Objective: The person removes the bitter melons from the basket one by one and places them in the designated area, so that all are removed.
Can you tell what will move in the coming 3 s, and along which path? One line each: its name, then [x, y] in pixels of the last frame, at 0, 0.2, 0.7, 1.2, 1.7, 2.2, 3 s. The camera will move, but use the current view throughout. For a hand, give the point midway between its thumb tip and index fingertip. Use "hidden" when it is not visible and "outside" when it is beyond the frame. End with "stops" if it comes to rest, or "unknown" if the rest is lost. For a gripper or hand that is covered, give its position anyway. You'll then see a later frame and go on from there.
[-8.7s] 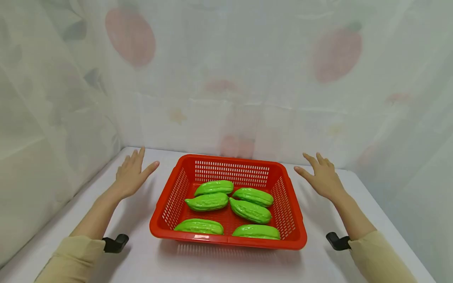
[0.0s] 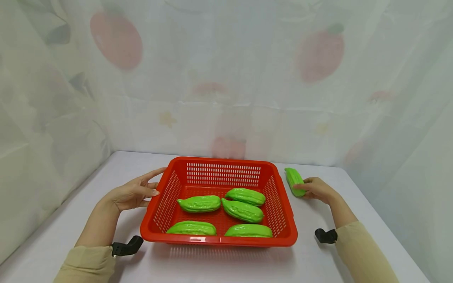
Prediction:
right hand: [294, 187] [294, 187] [293, 187] [295, 184] [293, 164] [281, 150] [250, 147]

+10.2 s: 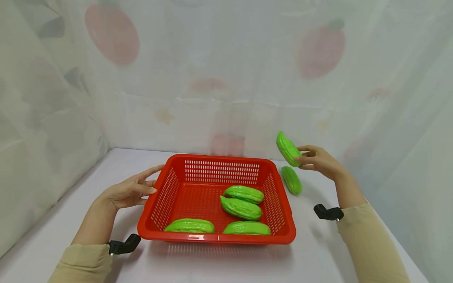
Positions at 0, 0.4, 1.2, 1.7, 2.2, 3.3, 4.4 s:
green bitter melon: [289, 149] [301, 156] [308, 171] [309, 177] [309, 179] stops
right hand: [291, 155] [304, 161] [311, 177] [312, 182] [311, 184] [312, 184] [314, 168]

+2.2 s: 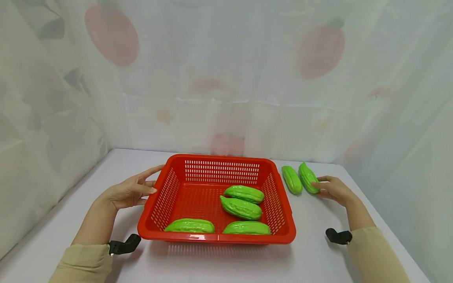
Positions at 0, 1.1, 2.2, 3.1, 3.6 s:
right hand: [311, 183] [312, 184] [314, 168] [290, 152] [268, 150]

